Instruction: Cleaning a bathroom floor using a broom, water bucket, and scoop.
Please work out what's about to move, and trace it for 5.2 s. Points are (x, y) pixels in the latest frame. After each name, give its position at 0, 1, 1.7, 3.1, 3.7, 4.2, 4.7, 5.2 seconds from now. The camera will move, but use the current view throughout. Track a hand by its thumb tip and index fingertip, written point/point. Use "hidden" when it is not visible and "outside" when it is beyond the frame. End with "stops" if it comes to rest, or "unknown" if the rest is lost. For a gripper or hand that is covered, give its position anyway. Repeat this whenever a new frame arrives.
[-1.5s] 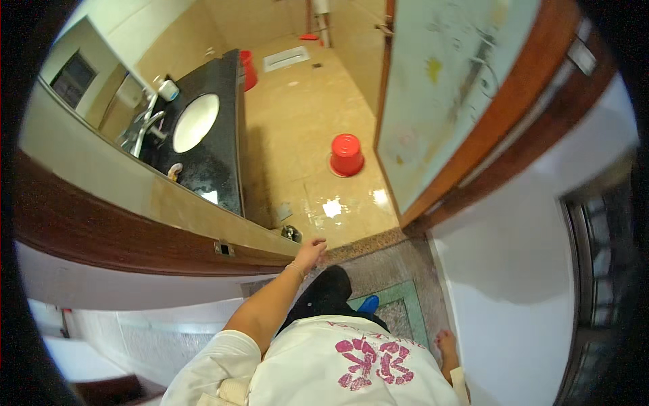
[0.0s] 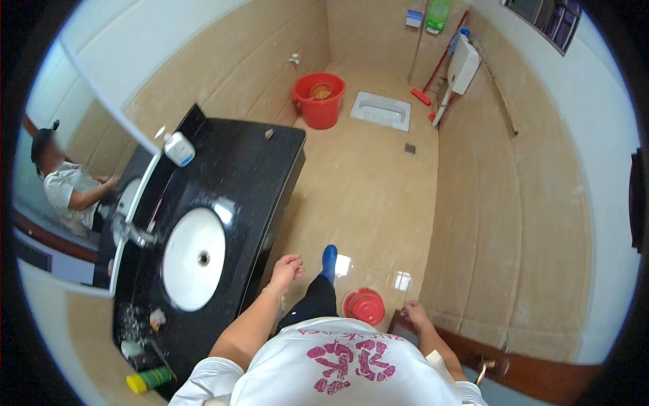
orange plastic water scoop: (320, 92) (320, 92) (320, 92) (316, 96) (330, 113) (336, 195) (273, 275) (285, 244)
left hand: (299, 260)/(300, 257) (319, 133)/(318, 135) (322, 134)/(320, 140) (357, 122)/(355, 126) (399, 152)/(396, 157) (438, 186)/(436, 190) (429, 212)/(429, 215) (424, 234)/(423, 236)
right hand: (405, 304)/(403, 306) (439, 169)/(438, 171) (326, 101)/(327, 105) (333, 96)/(333, 97) (348, 106)/(346, 107) (348, 182)/(350, 181) (272, 271)/(272, 270) (291, 236)/(291, 235)

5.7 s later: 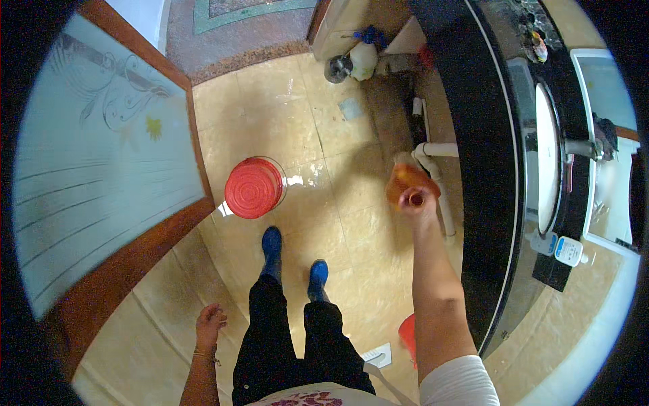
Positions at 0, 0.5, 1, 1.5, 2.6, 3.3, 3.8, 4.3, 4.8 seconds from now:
orange plastic water scoop: (412, 184) (418, 191) (437, 182) (403, 250) (334, 189) (301, 187) (267, 181) (268, 178) (257, 205)
small red bucket with wire handle: (253, 188) (253, 188) (253, 188) (253, 188) (253, 188) (236, 216) (235, 221) (229, 237) (229, 239)
left hand: (219, 312)/(218, 306) (217, 304)/(216, 298) (213, 301)/(212, 297) (206, 292)/(206, 289) (259, 202)/(233, 178) (230, 218)/(208, 209) (219, 225)/(209, 222) (186, 246)/(197, 247) (208, 259)/(204, 257)
right hand: (420, 186)/(418, 187) (418, 198)/(416, 198) (422, 174)/(419, 174) (383, 258)/(384, 262) (331, 223)/(330, 221) (297, 215)/(299, 213) (268, 215)/(268, 209) (265, 208)/(260, 208) (253, 238)/(250, 238)

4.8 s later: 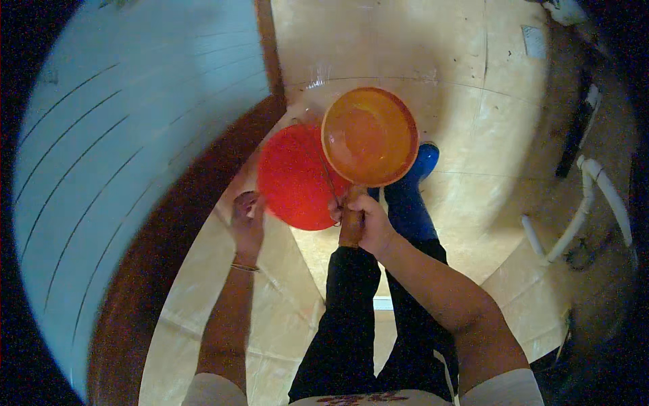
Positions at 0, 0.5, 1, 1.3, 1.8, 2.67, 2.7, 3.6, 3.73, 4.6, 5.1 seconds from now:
orange plastic water scoop: (369, 139) (367, 164) (345, 202) (312, 202) (413, 189) (541, 255) (545, 258) hidden hidden hidden hidden
small red bucket with wire handle: (302, 177) (294, 180) (282, 196) (284, 226) (296, 202) (311, 236) stops
left hand: (261, 201)/(255, 195) (265, 210)/(256, 201) (256, 224)/(250, 217) (268, 222)/(268, 204) (272, 222)/(261, 215) (288, 270)/(282, 248) (288, 267)/(280, 247) outside unknown
right hand: (352, 202)/(344, 196) (351, 225)/(342, 210) (321, 268)/(309, 253) (302, 264)/(296, 246) (375, 253)/(374, 238) (499, 306)/(485, 291) (507, 306)/(492, 292) unknown

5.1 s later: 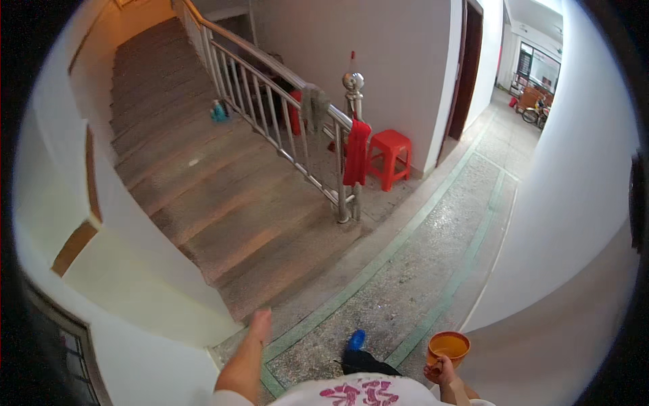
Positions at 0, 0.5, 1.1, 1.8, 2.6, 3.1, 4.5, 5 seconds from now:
orange plastic water scoop: (447, 350) (442, 311) (371, 398) outside outside hidden outside outside
gray-green cleaning rag: (313, 107) (313, 107) (324, 109) (438, 311) outside outside outside outside
left hand: (269, 312)/(270, 314) (306, 157)/(292, 159) (322, 105)/(317, 111) (451, 293)/(455, 286) outside outside outside outside/(534, 402)
right hand: (439, 357)/(432, 362) (437, 321)/(430, 324) (362, 394)/(358, 390) outside outside unknown

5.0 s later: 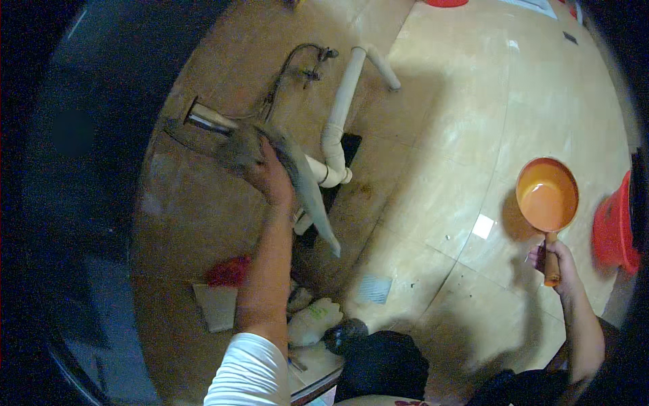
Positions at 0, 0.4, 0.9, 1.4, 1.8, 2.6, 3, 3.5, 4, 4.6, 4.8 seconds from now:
orange plastic water scoop: (547, 197) (546, 198) (546, 201) (547, 203) (556, 207) (559, 233) (539, 208) (543, 210) (536, 207) (532, 212) (531, 213)
gray-green cleaning rag: (279, 165) (301, 160) (217, 144) (224, 128) (310, 75) (346, 123) (314, 160) (199, 198) (214, 172) (233, 223) (248, 231)
left hand: (266, 137)/(254, 136) (307, 160)/(291, 156) (174, 138)/(172, 137) (193, 123)/(170, 112) (242, 56)/(222, 51) (349, 131)/(345, 126) (281, 157)/(266, 139) (187, 204)/(166, 199) (185, 176)/(167, 170) (208, 220)/(199, 217) (227, 227)/(231, 227)
right hand: (551, 244)/(541, 246) (548, 244)/(538, 245) (550, 241)/(541, 246) (550, 245)/(541, 250) (554, 247)/(545, 252) (557, 271)/(548, 274) (542, 249)/(534, 253) (545, 248)/(536, 251) (542, 247)/(533, 250) (540, 254)/(533, 255) (542, 255)/(535, 255)

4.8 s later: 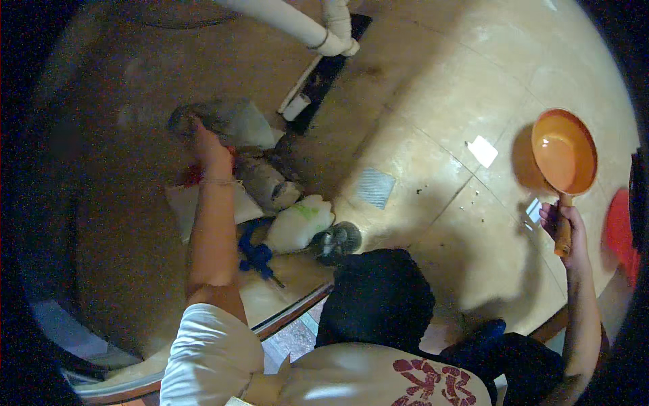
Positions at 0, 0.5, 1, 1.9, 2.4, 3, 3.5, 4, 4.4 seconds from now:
orange plastic water scoop: (564, 154) (559, 155) (568, 239) hidden hidden hidden hidden hidden hidden
gray-green cleaning rag: (227, 122) (270, 139) (327, 241) hidden hidden hidden hidden hidden hidden
left hand: (202, 121)/(207, 121) (246, 127)/(230, 124) (294, 220)/(289, 206) unknown
right hand: (567, 206)/(557, 202) (559, 209)/(548, 202) (548, 293)/(542, 287) unknown

